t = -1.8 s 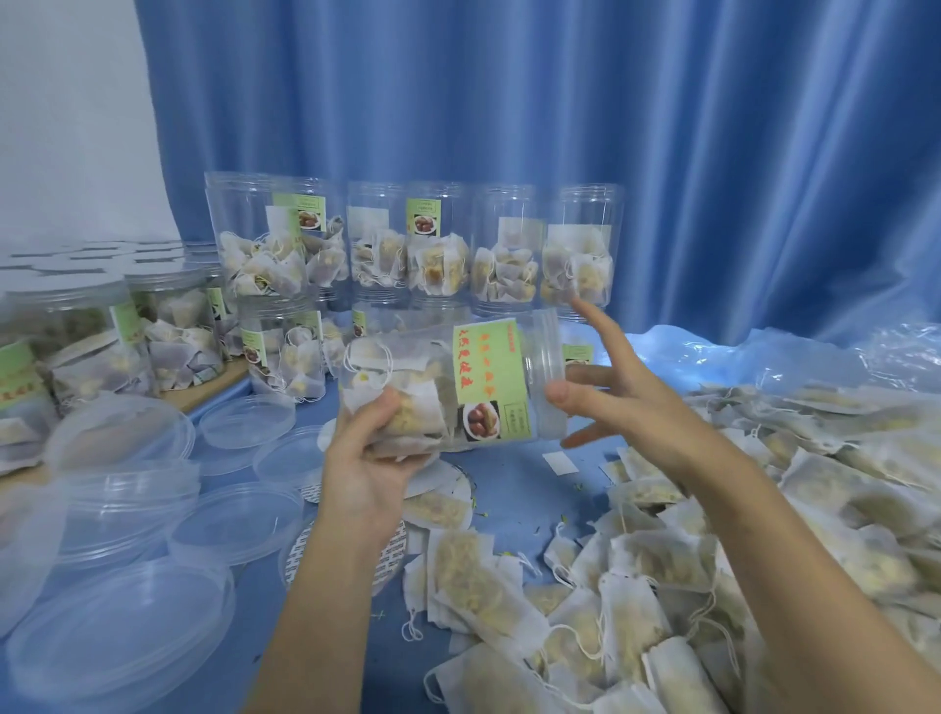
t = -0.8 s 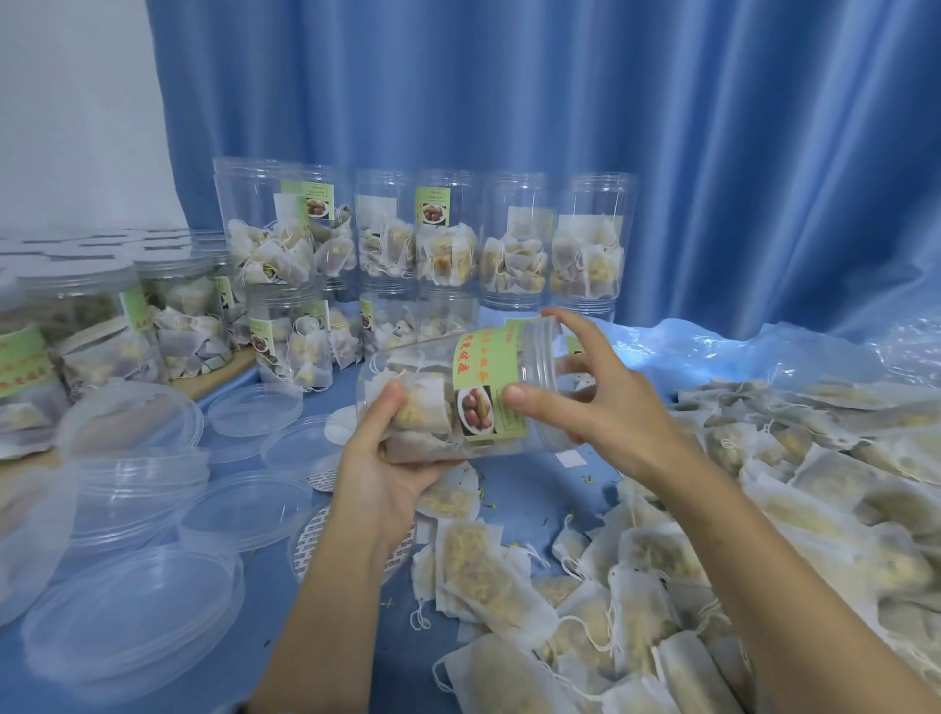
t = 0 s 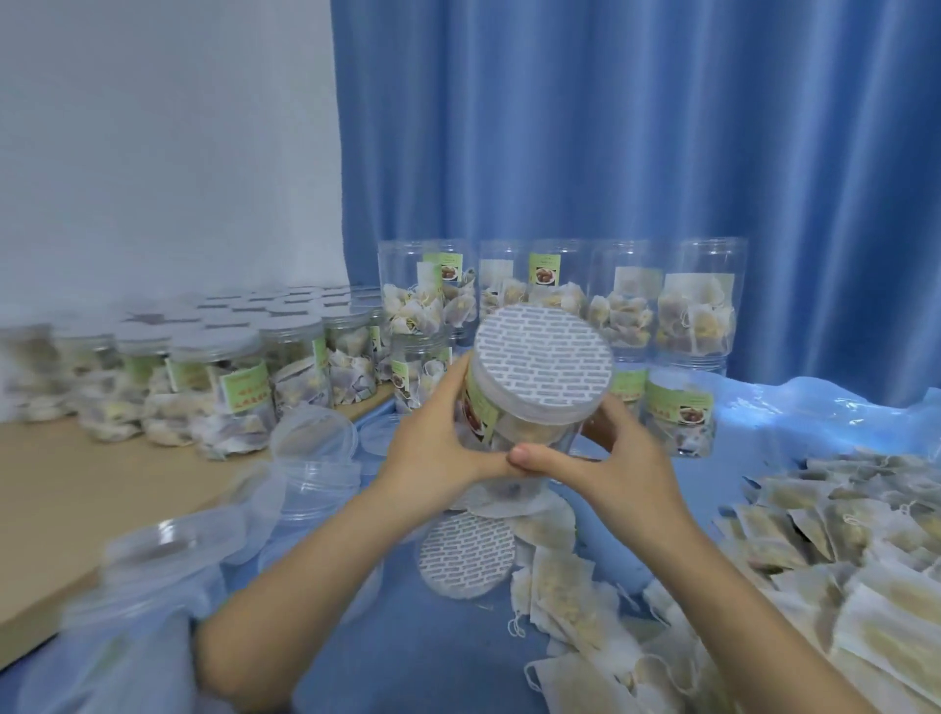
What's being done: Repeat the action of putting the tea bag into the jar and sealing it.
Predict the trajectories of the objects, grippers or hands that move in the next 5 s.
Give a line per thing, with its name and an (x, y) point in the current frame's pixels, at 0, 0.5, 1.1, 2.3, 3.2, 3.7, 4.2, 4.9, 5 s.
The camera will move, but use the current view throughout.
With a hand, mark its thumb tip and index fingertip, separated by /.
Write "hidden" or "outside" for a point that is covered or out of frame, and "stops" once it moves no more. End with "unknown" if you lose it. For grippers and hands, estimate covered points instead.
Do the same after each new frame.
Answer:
clear jar of tea bags with green label: (529, 395) (94, 380) outside hidden hidden hidden hidden hidden hidden
clear jar of tea bags with green label: (410, 287) (410, 287) (410, 287) (408, 281) (467, 294) (634, 443) (628, 468) (611, 469) (611, 469)
left hand: (539, 465)/(503, 351) (126, 427)/(94, 375) outside (435, 292)/(376, 287) (486, 352)/(418, 284) (652, 508)/(585, 423) (603, 498)/(576, 444) (452, 442)/(470, 436) (442, 442)/(458, 433)
right hand: (516, 460)/(547, 382) (72, 397)/(142, 373) outside/(28, 403) (451, 290)/(449, 283) (436, 328)/(482, 275) (606, 453)/(652, 412) (618, 547)/(661, 553) (620, 382)/(616, 383) (587, 393)/(587, 390)

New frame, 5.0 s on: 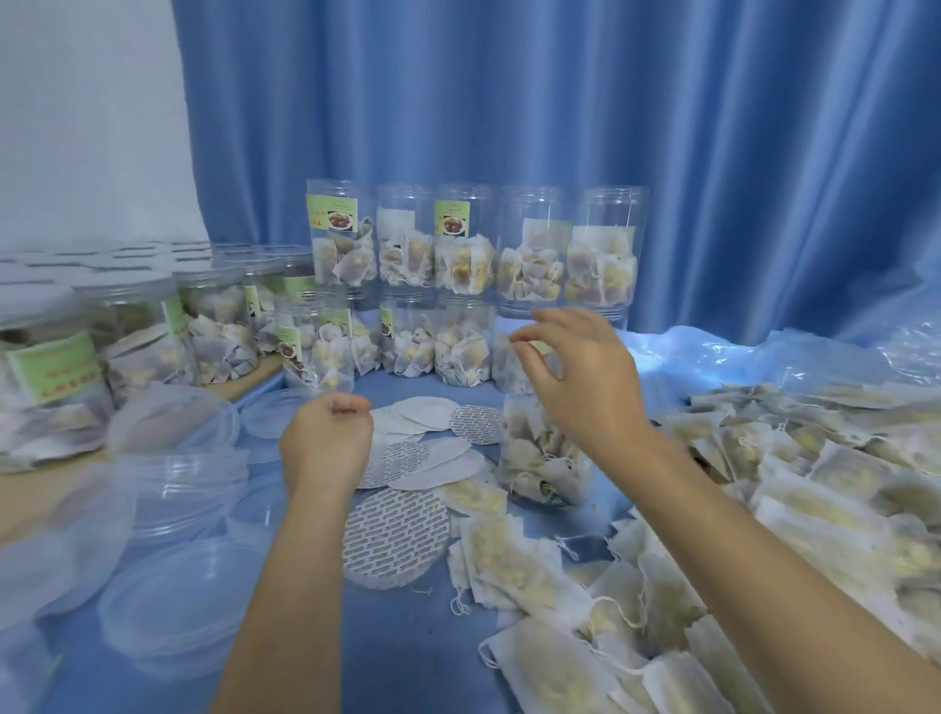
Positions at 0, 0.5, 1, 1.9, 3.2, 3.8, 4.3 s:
clear jar of tea bags with green label: (545, 430) (545, 430) (545, 430) (545, 430) (545, 430) (569, 362) (496, 397)
clear plastic lid: (259, 512) (268, 513) (273, 420) (376, 402) (547, 348) (656, 302) (583, 385)
round printed seal liner: (391, 462) (381, 465) (371, 442) (372, 400) (541, 344) (664, 299) hidden
left hand: (353, 412)/(372, 401) (356, 492)/(326, 469) (294, 393)/(295, 391) (337, 393)/(356, 393) (435, 390)/(442, 393) (495, 359)/(510, 366) (426, 388)/(434, 380)
right hand: (519, 342)/(517, 339) (366, 476)/(394, 455) (408, 434)/(418, 467) (370, 396)/(352, 386) (511, 379)/(494, 321) (617, 313)/(641, 234) (596, 403)/(570, 335)

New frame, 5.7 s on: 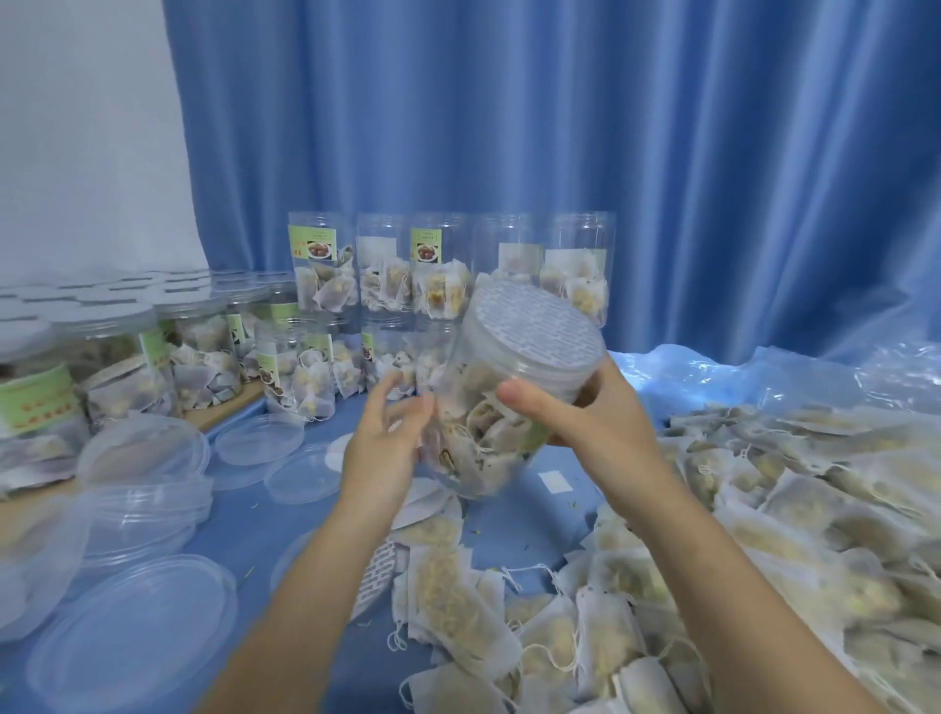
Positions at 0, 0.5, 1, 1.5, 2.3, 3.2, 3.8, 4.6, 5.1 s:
clear jar of tea bags with green label: (507, 390) (166, 395) outside outside outside hidden hidden hidden hidden
clear jar of tea bags with green label: (297, 368) (297, 368) (297, 368) (297, 368) (284, 357) (344, 332) (495, 455) (418, 474) (418, 474)
clear plastic lid: (535, 331) (176, 314) outside outside outside hidden hidden hidden hidden
round printed seal liner: (538, 324) (178, 301) outside outside outside hidden hidden hidden hidden
white tea bag: (432, 527) (432, 527) (432, 527) (432, 527) (432, 527) (432, 527) (422, 529) (409, 533) (434, 371)
left hand: (432, 390)/(423, 372) (262, 478)/(223, 330) outside outside (260, 340)/(249, 324) (331, 322)/(326, 310) (494, 421)/(458, 360) (348, 465)/(371, 452) (327, 485)/(330, 491)
right hand: (497, 394)/(533, 330) (179, 454)/(263, 327) outside outside (253, 329)/(251, 308) (354, 347)/(395, 280) (477, 440)/(551, 355) (425, 524)/(419, 529) (443, 380)/(434, 360)

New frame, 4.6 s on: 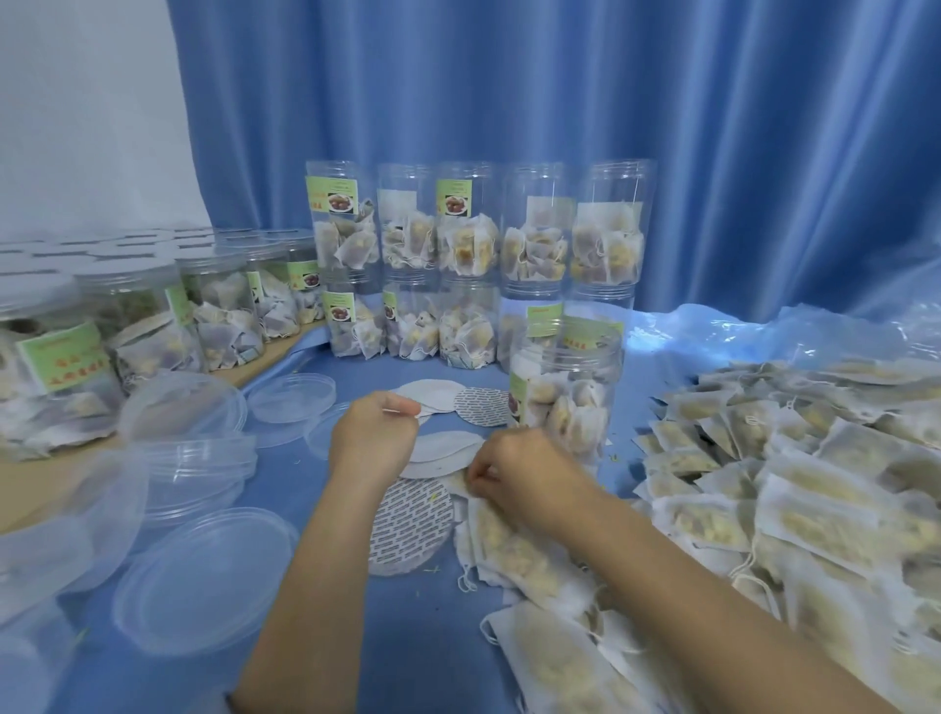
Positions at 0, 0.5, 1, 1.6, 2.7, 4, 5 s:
clear jar of tea bags with green label: (565, 395) (565, 395) (565, 395) (565, 395) (565, 395) (565, 395) (572, 368)
clear plastic lid: (403, 526) (403, 526) (409, 516) (462, 430) (463, 448) (512, 327) (578, 331)
round printed seal liner: (406, 523) (406, 523) (409, 512) (463, 429) (493, 386) (516, 326) (581, 327)
white tea bag: (462, 484) (495, 321) (512, 338) (531, 358) hidden hidden hidden
left hand: (398, 419)/(422, 405) (375, 440)/(380, 446) (387, 461)/(385, 464) (467, 369)/(484, 387) (437, 358)/(457, 388) (489, 322)/(478, 315) (609, 431)/(538, 348)
right hand: (478, 476)/(471, 481) (504, 330)/(495, 309) (497, 373)/(493, 361) (431, 468)/(456, 376) (466, 387)/(508, 370) (518, 313)/(544, 248) (530, 379)/(541, 285)

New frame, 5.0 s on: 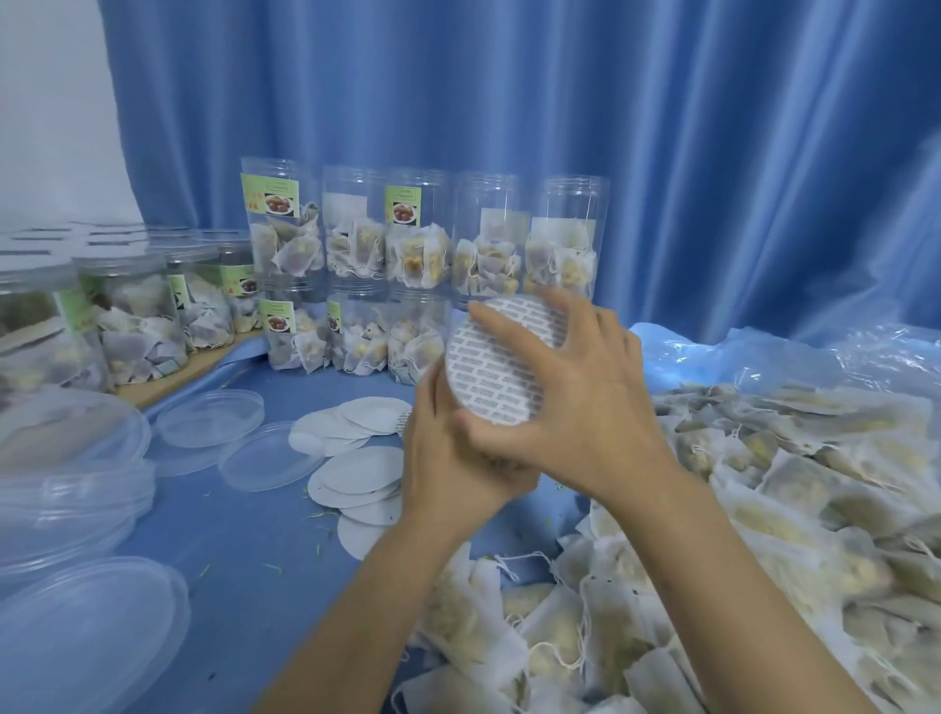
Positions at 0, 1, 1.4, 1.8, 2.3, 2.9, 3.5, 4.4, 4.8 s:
clear jar of tea bags with green label: (497, 405) (507, 421) (519, 443) (508, 421) (491, 389) outside outside hidden hidden
clear plastic lid: (507, 361) (536, 386) (567, 412) (537, 389) (501, 321) outside outside hidden hidden
round printed seal liner: (507, 358) (542, 380) (542, 382) (542, 384) (501, 313) outside outside hidden hidden
left hand: (549, 465)/(478, 371) (548, 499)/(479, 362) (575, 494)/(476, 393) (546, 497)/(466, 380) (535, 440)/(449, 369) (59, 487)/outside outside outside (506, 296)/(497, 284)
right hand: (459, 411)/(476, 306) (495, 414)/(509, 324) (535, 354)/(549, 356) (493, 419)/(503, 323) (459, 385)/(542, 266) outside/(21, 175) unknown

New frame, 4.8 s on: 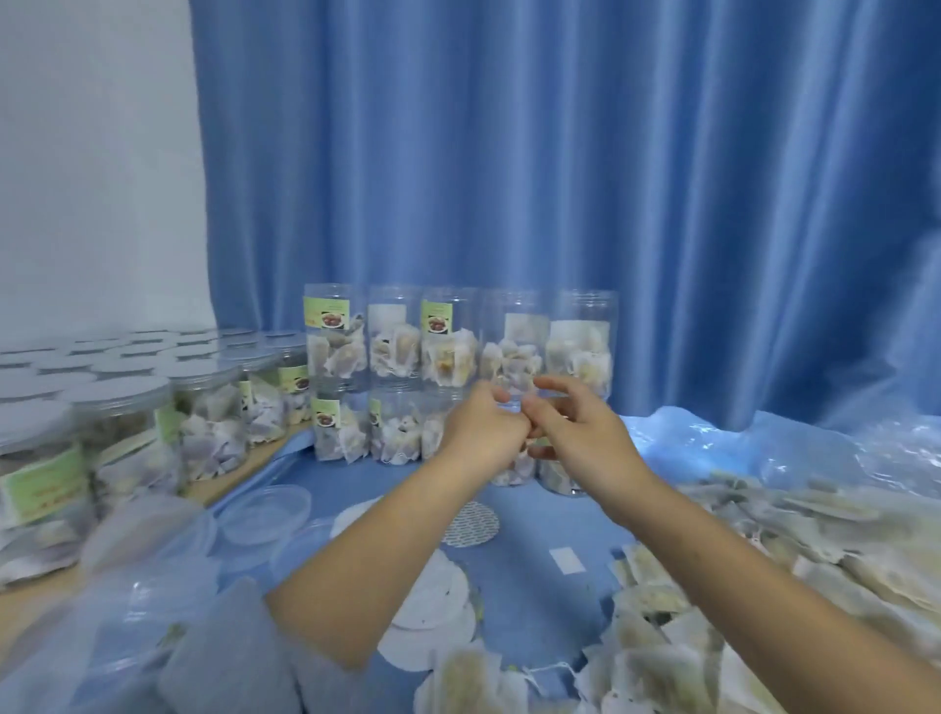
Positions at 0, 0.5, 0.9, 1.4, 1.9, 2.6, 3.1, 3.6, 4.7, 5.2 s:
clear jar of tea bags with green label: (581, 342) (579, 345) (583, 346) (576, 376) (523, 536) (515, 547) stops
clear plastic lid: (314, 554) (314, 554) (314, 554) (314, 554) (314, 554) (314, 554) (314, 554) (307, 556) (391, 499) (521, 431)
round printed seal liner: hidden hidden hidden hidden (416, 600) (416, 600) (416, 600) (380, 576) (376, 514) (513, 452)
white tea bag: outside outside outside outside outside outside (498, 499) (513, 504) (513, 504) hidden
left hand: (524, 414)/(516, 402) (564, 371)/(513, 323) (551, 370)/(522, 328) (598, 409)/(534, 333) (544, 563)/(494, 500) (425, 543)/(431, 534) (378, 531)/(376, 524) (339, 582)/(328, 536) (333, 494)/(365, 491) (494, 498)/(467, 449)
right hand: (519, 398)/(524, 379) (562, 348)/(623, 285) (567, 315)/(596, 304) (563, 365)/(607, 340) (509, 534)/(583, 446) (449, 666)/(443, 620) (502, 458)/(500, 457) (381, 582)/(407, 571) (390, 492)/(414, 455) (479, 459)/(514, 377)

